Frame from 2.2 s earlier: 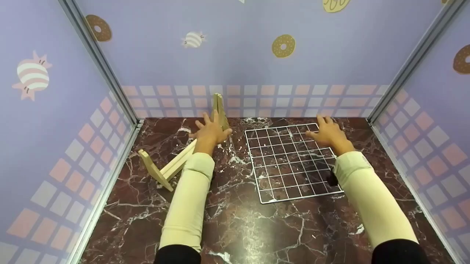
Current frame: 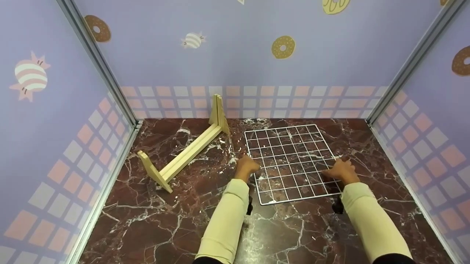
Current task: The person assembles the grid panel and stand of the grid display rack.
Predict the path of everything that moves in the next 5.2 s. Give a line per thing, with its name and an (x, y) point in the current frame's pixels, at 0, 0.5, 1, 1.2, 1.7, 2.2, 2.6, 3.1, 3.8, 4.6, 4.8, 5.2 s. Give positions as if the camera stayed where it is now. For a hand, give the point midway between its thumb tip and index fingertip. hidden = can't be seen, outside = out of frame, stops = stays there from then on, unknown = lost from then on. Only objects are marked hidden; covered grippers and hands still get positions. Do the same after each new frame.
white wire grid panel: (290, 162) (290, 162) (290, 160) (290, 160) (289, 160) (286, 155) (287, 147) (285, 142) (284, 129) (279, 122) (279, 120) (282, 115)
right hand: (328, 163) (328, 164) (331, 163) (331, 163) (330, 162) (327, 158) (325, 151) (324, 148) (322, 139) (317, 131) (317, 130) (319, 126)

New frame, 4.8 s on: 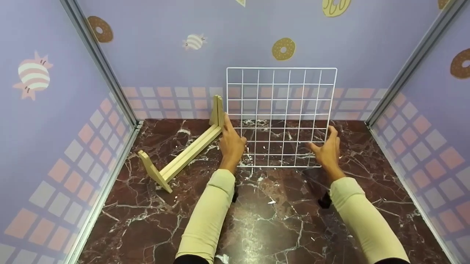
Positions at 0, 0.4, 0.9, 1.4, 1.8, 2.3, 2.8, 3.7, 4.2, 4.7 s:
white wire grid panel: (279, 122) (282, 117) (287, 109) (288, 106) (287, 105) (290, 109) (291, 110) (293, 113) stops
left hand: (231, 123) (230, 119) (233, 111) (234, 107) (234, 107) (235, 110) (236, 111) (237, 114) (236, 115) (233, 113)
right hand: (316, 132) (319, 128) (324, 120) (325, 116) (324, 116) (306, 111) (296, 110) stops

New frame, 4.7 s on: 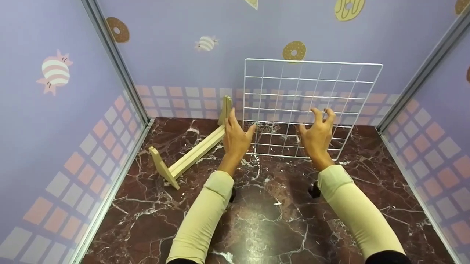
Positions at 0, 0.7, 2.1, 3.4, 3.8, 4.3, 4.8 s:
wooden rack stand: (199, 151) (199, 151) (201, 150) (209, 151) (215, 151) (223, 151) (232, 152)
left hand: (242, 114) (196, 119) (154, 148) (161, 142) (167, 139) (175, 135) (182, 132)

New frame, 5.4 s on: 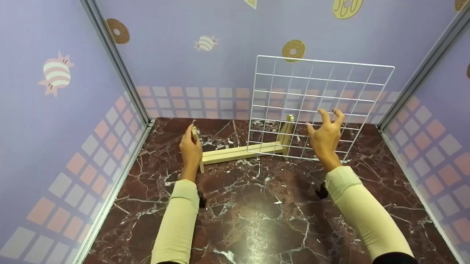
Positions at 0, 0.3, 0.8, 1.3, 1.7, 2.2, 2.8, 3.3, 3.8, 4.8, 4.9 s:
white wire grid panel: (311, 113) (310, 112) (307, 112) (307, 113) (307, 113) (307, 114) (310, 109) (306, 99) (303, 89) (298, 79) (298, 80)
wooden rack stand: (242, 153) (247, 153) (252, 154) (255, 154) (260, 155) (271, 157) stops
left hand: (193, 129) (197, 128) (203, 126) (206, 126) (212, 125) (224, 125) (229, 127) stops
right hand: (310, 114) (310, 113) (307, 113) (307, 114) (307, 114) (307, 115) (310, 111) (307, 100) (302, 91) (296, 82) (296, 82)

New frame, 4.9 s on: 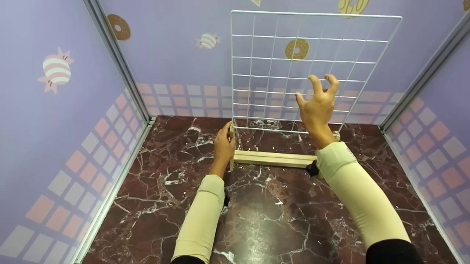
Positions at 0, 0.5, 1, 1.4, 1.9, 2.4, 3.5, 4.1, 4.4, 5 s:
white wire grid panel: (303, 80) (303, 81) (300, 87) (300, 90) (297, 93) stops
left hand: (230, 126) (230, 126) (230, 126) (231, 127) (231, 127) (233, 116) (239, 82) stops
right hand: (300, 82) (300, 83) (298, 87) (298, 90) (296, 94) (296, 95) (296, 95) (297, 95) (306, 92) (349, 82)

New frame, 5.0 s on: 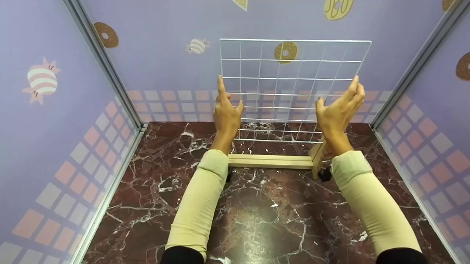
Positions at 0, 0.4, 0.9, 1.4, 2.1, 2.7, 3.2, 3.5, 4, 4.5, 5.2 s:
white wire grid panel: (287, 98) (287, 98) (286, 99) (284, 103) (283, 108) (284, 112) stops
left hand: (228, 86) (228, 87) (228, 89) (226, 92) (225, 97) (227, 100) (228, 100) (228, 95) (228, 85) stops
right hand: (336, 84) (340, 82) (338, 83) (336, 87) (333, 92) (332, 98) (332, 98) (332, 98) (332, 98) (332, 97) (337, 84)

